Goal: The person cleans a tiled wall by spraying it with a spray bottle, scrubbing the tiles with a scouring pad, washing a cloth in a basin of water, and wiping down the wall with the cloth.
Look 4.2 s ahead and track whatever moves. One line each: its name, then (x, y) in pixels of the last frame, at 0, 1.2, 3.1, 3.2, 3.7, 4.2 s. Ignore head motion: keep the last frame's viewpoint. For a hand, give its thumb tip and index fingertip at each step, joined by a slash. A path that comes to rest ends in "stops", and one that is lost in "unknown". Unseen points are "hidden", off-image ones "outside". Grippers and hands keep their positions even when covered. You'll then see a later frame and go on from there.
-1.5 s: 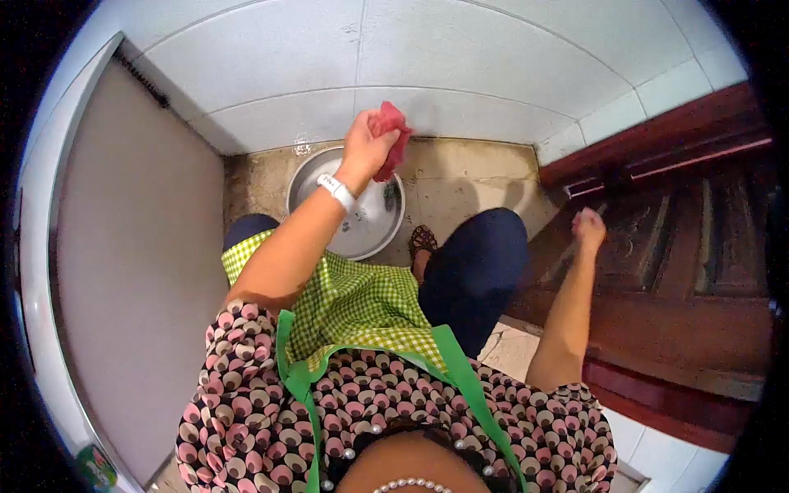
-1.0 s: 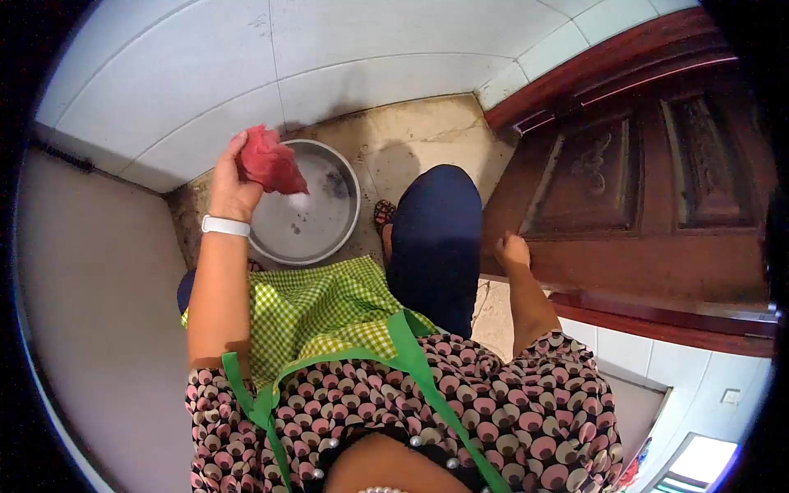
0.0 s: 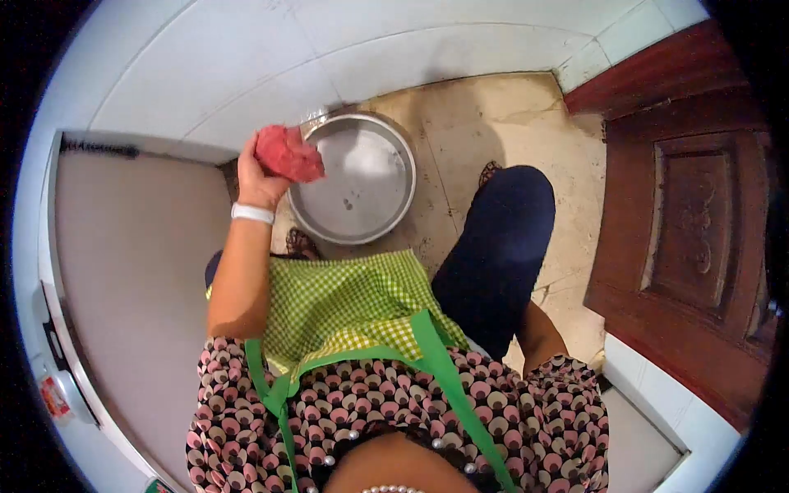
red cloth: (288, 153) (310, 170) (323, 205) stops
round metal basin: (353, 180) (353, 180) (322, 198) (321, 198) (347, 191) (359, 182)
left hand: (259, 132)/(280, 121) (276, 162)/(294, 152) (292, 233)/(295, 241) (298, 243)/(295, 250) (345, 255)/(344, 258) (404, 230)/(398, 239)
right hand: (502, 273)/(499, 280) (534, 300)/(532, 305) (608, 116)/(605, 123) (607, 69)/(602, 70) (416, 139)/(413, 137) (430, 171)/(428, 170)

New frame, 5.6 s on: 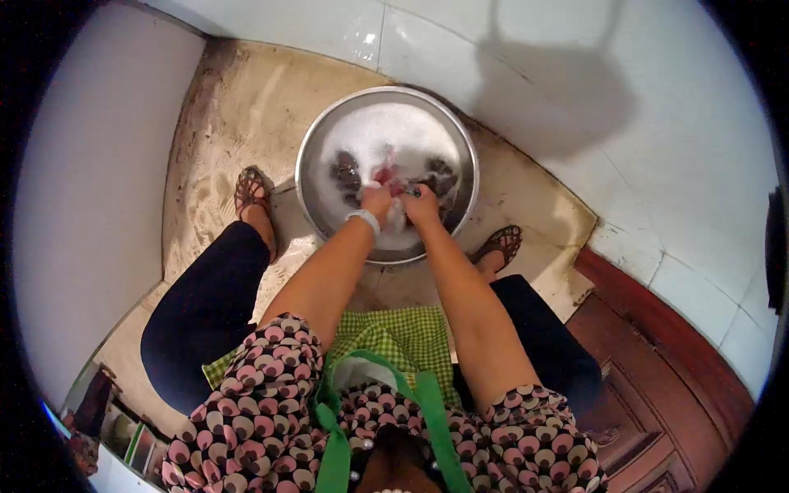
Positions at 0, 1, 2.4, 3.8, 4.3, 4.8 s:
steel wool scouring pad: (413, 190) (434, 202) (689, 95) (623, 202) (738, 294) (714, 257)
left hand: (395, 172)/(392, 185) (393, 118)/(374, 76) unknown
right hand: (397, 191)/(418, 183) (439, 200)/(450, 169) (681, 110)/(711, 92) (643, 212)/(638, 204) (737, 288)/(741, 295) (714, 246)/(718, 261)

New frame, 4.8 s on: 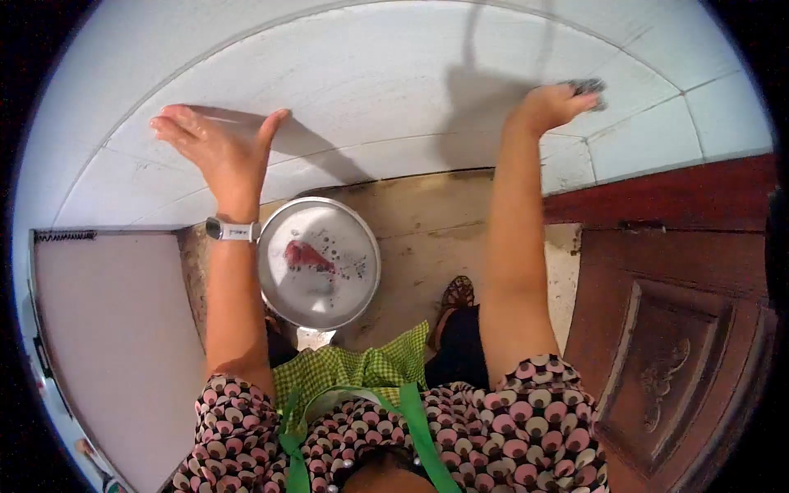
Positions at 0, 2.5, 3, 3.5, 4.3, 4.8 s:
steel wool scouring pad: (584, 92) (470, 82) (489, 87) (362, 165) (436, 143) (245, 184)
left hand: (287, 113)/(175, 105) (286, 154)/(241, 105) (279, 160)/(245, 109) (238, 128)/(150, 130) (211, 123)/(191, 129) (203, 125)/(204, 137)
right hand: (568, 84)/(596, 89) (439, 77)/(485, 73) (463, 95)/(492, 77) (386, 143)/(372, 146) (437, 125)/(422, 124) (248, 178)/(248, 166)

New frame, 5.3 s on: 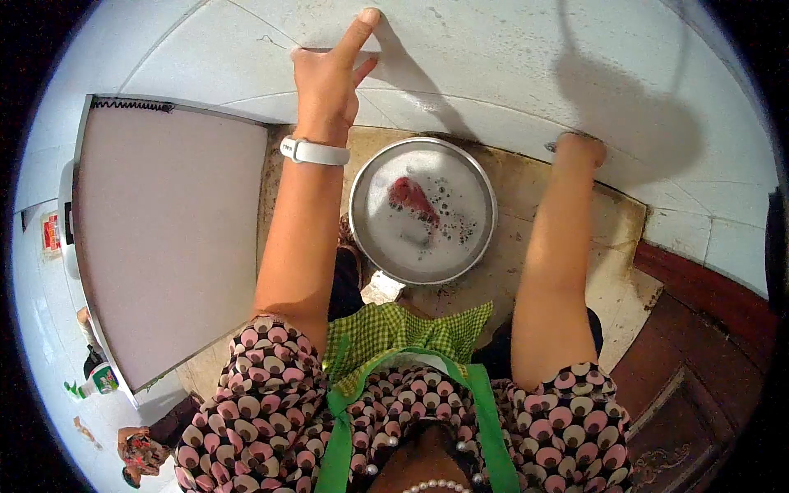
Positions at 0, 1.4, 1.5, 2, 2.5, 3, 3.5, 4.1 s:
round metal basin: (423, 211) (423, 211) (425, 211) (432, 222) stops
steel wool scouring pad: (557, 145) (598, 148) (595, 148) (568, 145) (429, 121) (586, 169) (393, 114) (402, 109)
left hand: (372, 12)/(359, 22) (370, 172)/(366, 154) (371, 169)/(369, 151) (369, 199)/(362, 193) (359, 96)/(361, 90) (296, 37)/(330, 61) (322, 37)/(348, 67) (313, 48)/(344, 67)
right hand: (564, 102)/(549, 90) (622, 132)/(606, 140) (613, 129)/(603, 139) (569, 135)/(575, 141) (473, 112)/(452, 102) (590, 137)/(571, 117) (412, 86)/(396, 81) (427, 84)/(401, 73)

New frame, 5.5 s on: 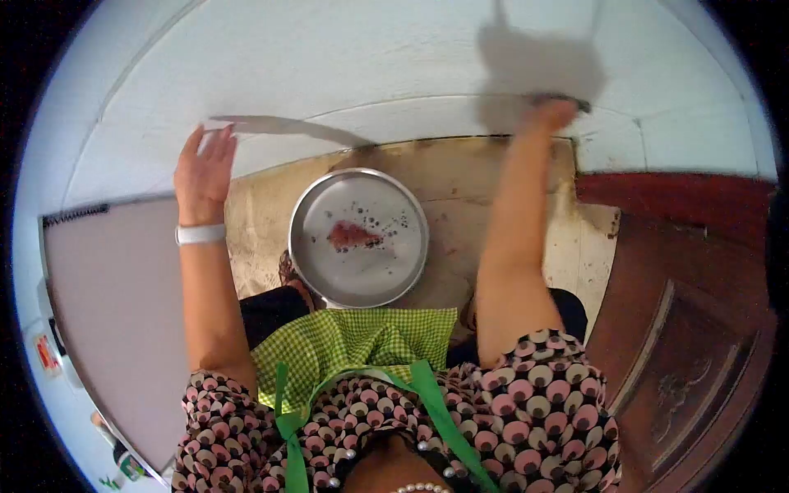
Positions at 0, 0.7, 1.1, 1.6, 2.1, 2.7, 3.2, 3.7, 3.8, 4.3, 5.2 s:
steel wool scouring pad: (561, 101) (558, 108) (647, 75) (592, 115) (604, 114) (545, 133) (630, 108) (659, 89) (696, 47) hidden hidden
right hand: (555, 97)/(559, 101) (550, 93)/(556, 104) (613, 41)/(648, 62) (579, 104)/(593, 114) (600, 107)/(601, 113) (560, 133)/(557, 133) (623, 106)/(640, 112) (645, 76)/(665, 89) (671, 24)/(701, 37) unknown

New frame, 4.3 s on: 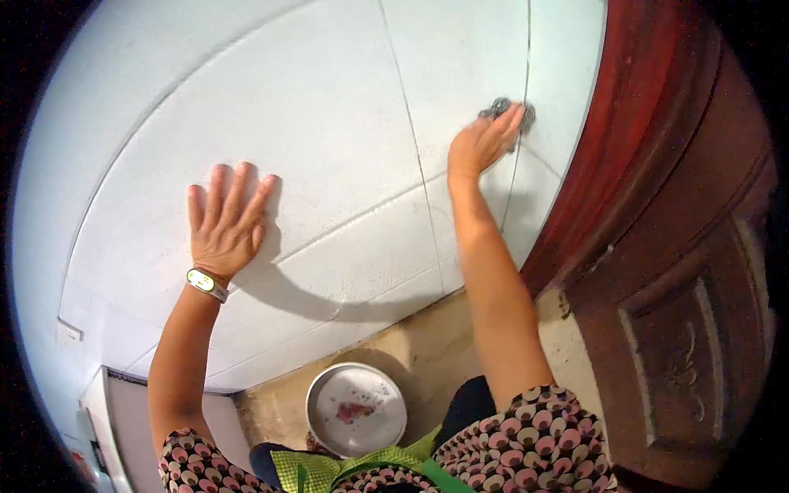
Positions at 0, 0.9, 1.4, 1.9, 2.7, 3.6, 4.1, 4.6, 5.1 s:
steel wool scouring pad: (508, 120) (413, 7) outside outside hidden (510, 92) (522, 129) hidden hidden
left hand: (259, 211)/(271, 174) (199, 258)/(183, 220) (163, 176)/(126, 153) (164, 178)/(129, 154) (163, 180)/(133, 154) (203, 150)/(178, 113) (204, 150)/(181, 116) unknown
right hand: (482, 110)/(512, 97) (378, 24)/outside outside (465, 2)/outside unknown

